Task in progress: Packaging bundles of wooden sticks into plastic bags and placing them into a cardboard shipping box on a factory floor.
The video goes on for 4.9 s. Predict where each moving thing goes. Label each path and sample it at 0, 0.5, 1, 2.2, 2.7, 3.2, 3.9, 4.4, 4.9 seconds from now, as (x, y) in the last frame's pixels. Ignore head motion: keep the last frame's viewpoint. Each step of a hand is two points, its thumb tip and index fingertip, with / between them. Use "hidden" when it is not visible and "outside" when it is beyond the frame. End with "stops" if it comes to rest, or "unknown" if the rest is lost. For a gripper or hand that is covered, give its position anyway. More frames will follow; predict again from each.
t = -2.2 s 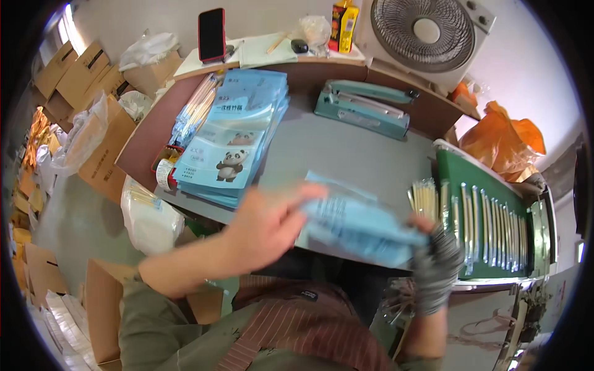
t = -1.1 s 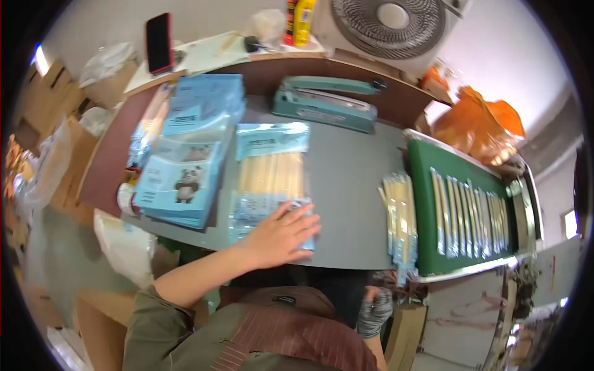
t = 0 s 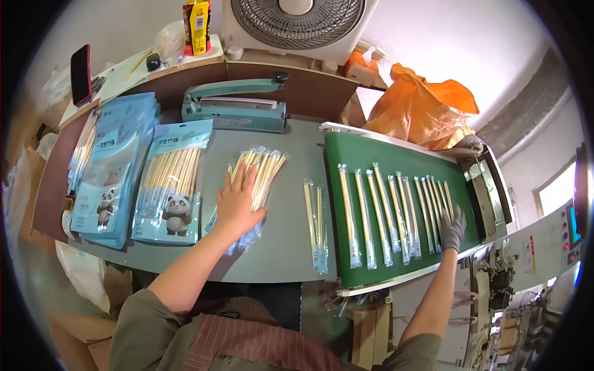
blue panda-print plastic bag: (110, 165) (110, 165) (110, 165) (110, 165) (114, 160) (116, 162) (101, 119) (246, 191) (219, 185)
bundle of wrapped chopsticks: (249, 193) (254, 206) (224, 217) (186, 296) (163, 304) (165, 308) (204, 352) (205, 365) (232, 299)
left hand: (260, 212)/(251, 168) (276, 194)/(253, 167) (260, 193)/(244, 180) (193, 276)/(190, 254) (103, 214)/(100, 215) (92, 194)/(92, 189) (77, 142)/(76, 137) (241, 245)/(249, 240) (227, 266)/(230, 265)
right hand: (445, 216)/(455, 213) (300, 225)/(324, 204) (256, 194)/(271, 183) (228, 235)/(225, 238) (208, 240)/(203, 242) (214, 248)/(209, 249) (257, 276)/(246, 275) (241, 272)/(230, 267) (250, 227)/(249, 217)

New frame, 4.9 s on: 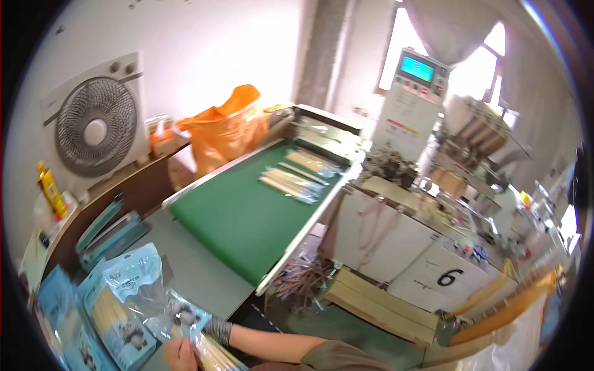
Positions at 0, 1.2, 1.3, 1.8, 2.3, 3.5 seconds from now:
blue panda-print plastic bag: (116, 320) (116, 320) (116, 320) (116, 320) hidden outside
blue panda-print plastic bag: (148, 289) (213, 335) (197, 331) (145, 253) (119, 303) outside
bundle of wrapped chopsticks: (212, 354) (218, 348) (183, 334) (143, 302) (105, 309) hidden
left hand: (195, 339)/(195, 336) outside outside (92, 265)/(82, 261) (120, 358)/(118, 355) unknown
right hand: (192, 303)/(186, 297) (258, 365)/(252, 359) (247, 341)/(238, 335) (143, 190)/(154, 203) (161, 327)/(147, 328) outside

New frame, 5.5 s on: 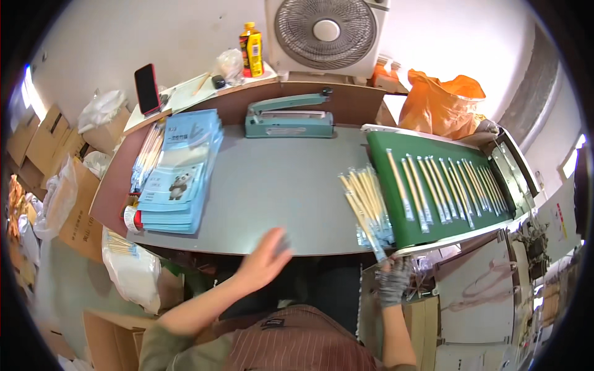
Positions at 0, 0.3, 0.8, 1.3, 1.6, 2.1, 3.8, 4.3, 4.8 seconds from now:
bundle of wrapped chopsticks: (368, 209) (349, 191) (286, 190) (279, 192) (279, 191) (277, 192) (293, 170) (297, 185) (301, 200)
left hand: (286, 255)/(281, 232) (350, 194)/(335, 169) (295, 195)/(279, 166) (288, 192)/(276, 165) (286, 193)/(276, 166) (280, 197)/(273, 170) (329, 182)/(308, 155) (322, 175)/(300, 153) (307, 178)/(283, 167)
right hand: (385, 263)/(400, 253) (331, 231)/(346, 204) (464, 185)/(473, 180) (483, 196)/(493, 196) (477, 194)/(481, 192) (469, 189)/(472, 184) (362, 202)/(357, 178) (339, 174)/(344, 166) (312, 192)/(316, 190)

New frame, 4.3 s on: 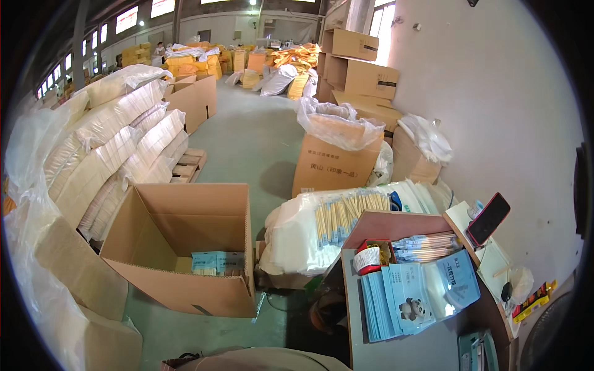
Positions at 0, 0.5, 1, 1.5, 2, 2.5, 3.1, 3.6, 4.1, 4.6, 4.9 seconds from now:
blue panda-print plastic bag: (432, 292) (432, 292) (432, 292) (432, 292) (432, 292) (432, 292) (432, 292) (432, 292) (442, 289) (431, 340) outside
left hand: outside outside outside/(434, 369) outside outside/(426, 363) outside outside outside (408, 288)/(407, 285) outside/(406, 370) outside

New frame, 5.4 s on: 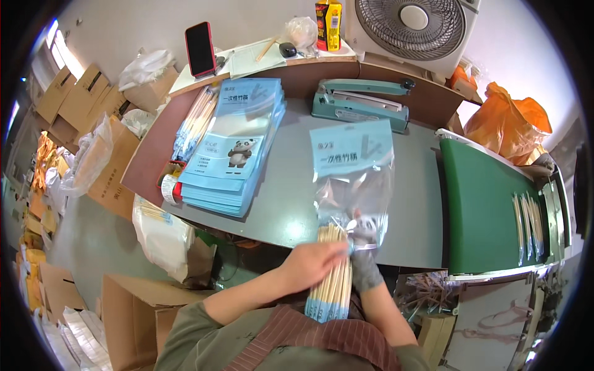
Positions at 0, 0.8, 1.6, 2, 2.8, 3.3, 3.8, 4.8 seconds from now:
bundle of wrapped chopsticks: (329, 274) (335, 182) (338, 246) (358, 199) (313, 176) (308, 168) stops
blue panda-print plastic bag: (353, 184) (337, 168) (344, 231) (372, 166) (315, 170) (310, 158) stops
small bunch of wrapped chopsticks: hidden hidden hidden hidden hidden (133, 207) (156, 202) (410, 186)
left hand: (337, 260)/(337, 249) (302, 235)/(304, 224) (299, 293)/(303, 284) (316, 113)/(320, 111) (276, 218)/(278, 214) (143, 208)/(145, 206) (163, 200)/(159, 211) (399, 220)/(405, 200)
right hand: (336, 245)/(335, 236) (380, 242)/(384, 232) (369, 299)/(373, 286) (457, 161)/(440, 150) (360, 226)/(357, 223) (369, 245)/(373, 250) (391, 233)/(391, 236) (380, 195)/(395, 168)

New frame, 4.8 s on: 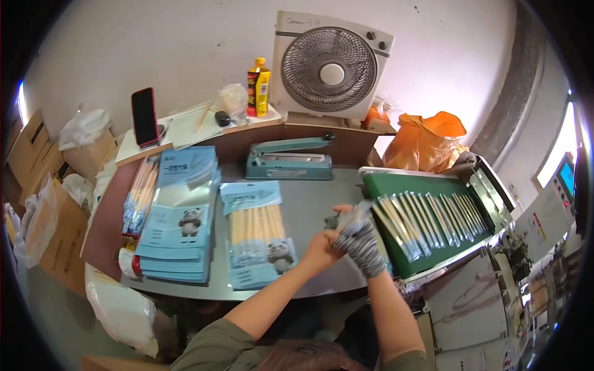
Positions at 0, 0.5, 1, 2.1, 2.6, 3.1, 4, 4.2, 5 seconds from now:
small bunch of wrapped chopsticks: (351, 223) (382, 244) (488, 294) (460, 123) (429, 122) (432, 117) (466, 126) (495, 209) hidden
blue-handled scissors: hidden hidden hidden (483, 150) (456, 138) (462, 144) (497, 221) (500, 355) hidden
left hand: (348, 252)/(348, 235) (369, 279)/(373, 268) (487, 310)/(483, 309) (460, 127)/(458, 140) (433, 126)/(431, 137) (435, 124)/(432, 135) (469, 138)/(460, 145) (497, 227)/(491, 227) unknown
right hand: (328, 236)/(335, 211) (386, 225)/(386, 233) (508, 370)/outside (475, 158)/(468, 157) (447, 140)/(448, 147) (455, 143)/(453, 155) (488, 215)/(483, 225) (502, 338)/(494, 350) unknown

